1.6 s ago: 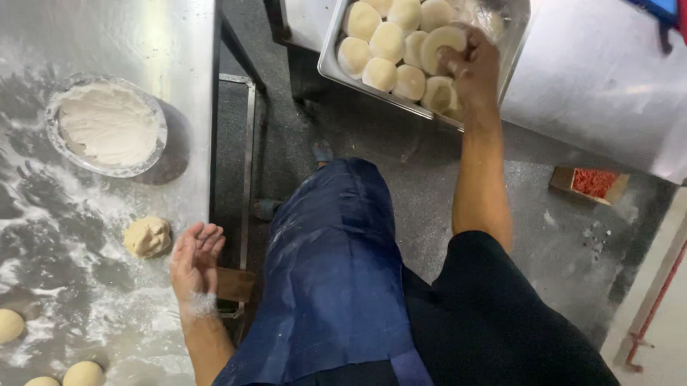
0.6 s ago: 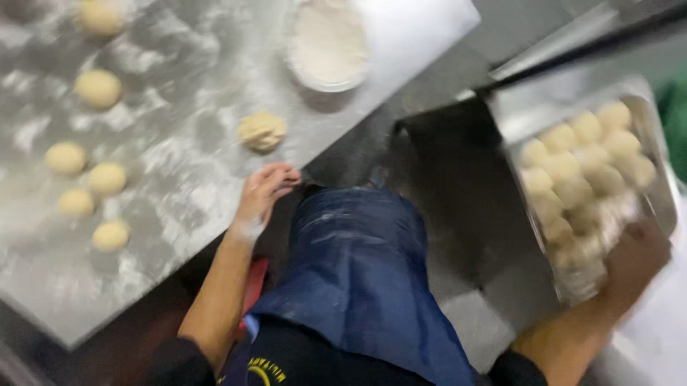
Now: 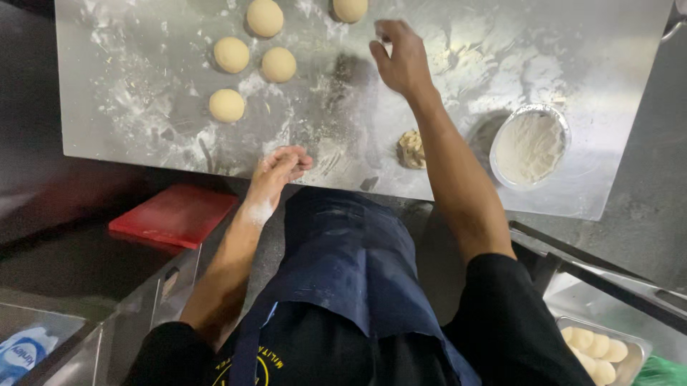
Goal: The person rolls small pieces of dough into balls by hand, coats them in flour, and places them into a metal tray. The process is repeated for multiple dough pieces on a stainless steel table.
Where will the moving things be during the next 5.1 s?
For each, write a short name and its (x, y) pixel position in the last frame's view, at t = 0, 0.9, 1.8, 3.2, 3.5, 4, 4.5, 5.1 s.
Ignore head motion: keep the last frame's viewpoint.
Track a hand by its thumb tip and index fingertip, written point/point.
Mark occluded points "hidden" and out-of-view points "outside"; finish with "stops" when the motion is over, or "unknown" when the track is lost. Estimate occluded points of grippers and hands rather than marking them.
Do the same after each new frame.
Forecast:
round dough ball: (350, 7) (435, 80) (530, 127) (558, 300) (512, 383) (500, 348) (506, 358) outside
left hand: (294, 157)/(304, 155) (303, 144)/(314, 141) (340, 144)/(348, 144) (386, 153)/(389, 156) (407, 168)/(407, 170) (408, 175)/(406, 175) (414, 174)/(413, 175) (331, 132)/(338, 132)
right hand: (376, 45)/(379, 27) (428, 82)/(430, 69) (510, 129)/(538, 115) (533, 281)/(543, 268) (510, 377)/(514, 374) (499, 350)/(493, 347) (505, 362)/(499, 361) (455, 167)/(455, 151)

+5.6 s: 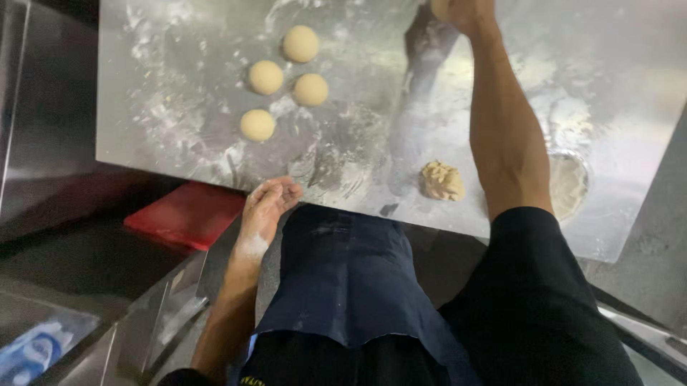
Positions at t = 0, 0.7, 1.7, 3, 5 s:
round dough ball: (443, 7) (506, 116) (551, 170) (549, 180) (532, 372)
left hand: (276, 187)/(286, 182) (324, 167)/(334, 166) (380, 163)/(386, 166) (379, 161)/(385, 164) (427, 177)/(426, 179)
right hand: (432, 5)/outside (509, 114)/(514, 101) (537, 172)/(565, 162) (531, 184)/(553, 171) (529, 367)/(521, 365)

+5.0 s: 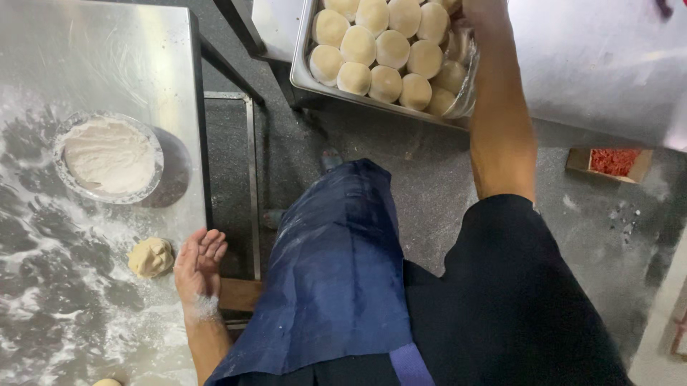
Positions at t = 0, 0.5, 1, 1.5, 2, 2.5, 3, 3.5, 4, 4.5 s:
round dough ball: (453, 4) outside stops
round dough ball: (107, 383) (107, 383) (107, 383) (128, 344) (119, 348) (106, 86) (96, 128) (142, 123) (312, 104) (386, 105)
left hand: (189, 244)/(200, 233) (189, 233)/(200, 223) (209, 303)/(211, 290) (242, 355)/(242, 343) (208, 339)/(207, 327) (141, 294)/(147, 280) (162, 280)/(168, 266) (158, 287)/(164, 273) (165, 270)/(176, 257) (173, 265)/(182, 253)
right hand: outside/(460, 0) outside (144, 271)/(138, 261) (166, 314)/(155, 307) (162, 316)/(147, 307) (124, 62)/(141, 45) (142, 103)/(109, 79) (159, 113)/(150, 106) (321, 92)/(317, 60) (391, 105)/(389, 91)

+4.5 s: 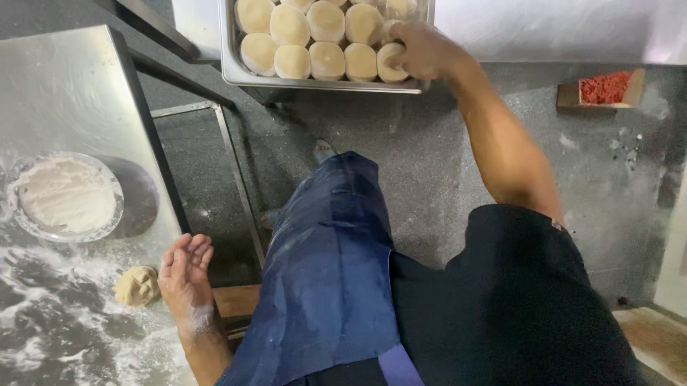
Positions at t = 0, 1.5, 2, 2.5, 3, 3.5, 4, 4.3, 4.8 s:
round dough ball: (393, 62) hidden hidden (380, 121) stops
round dough ball: hidden (140, 314) (88, 307) (93, 119) (119, 118) (101, 139) (276, 126) (406, 37) (402, 64)
left hand: (176, 254)/(184, 240) (260, 363)/(258, 353) (214, 355)/(209, 346) (171, 326)/(167, 314) (176, 321)/(175, 308) (175, 319)/(175, 307) (160, 290)/(164, 276) (161, 273)/(166, 258) (180, 260)/(186, 247)
right hand: (397, 64)/(393, 50) (144, 311)/(140, 304) (114, 293)/(92, 284) (113, 95)/(94, 79) (138, 101)/(105, 86) (132, 124)/(101, 102) (300, 120)/(283, 85) (408, 49)/(408, 24) (401, 59)/(397, 34)

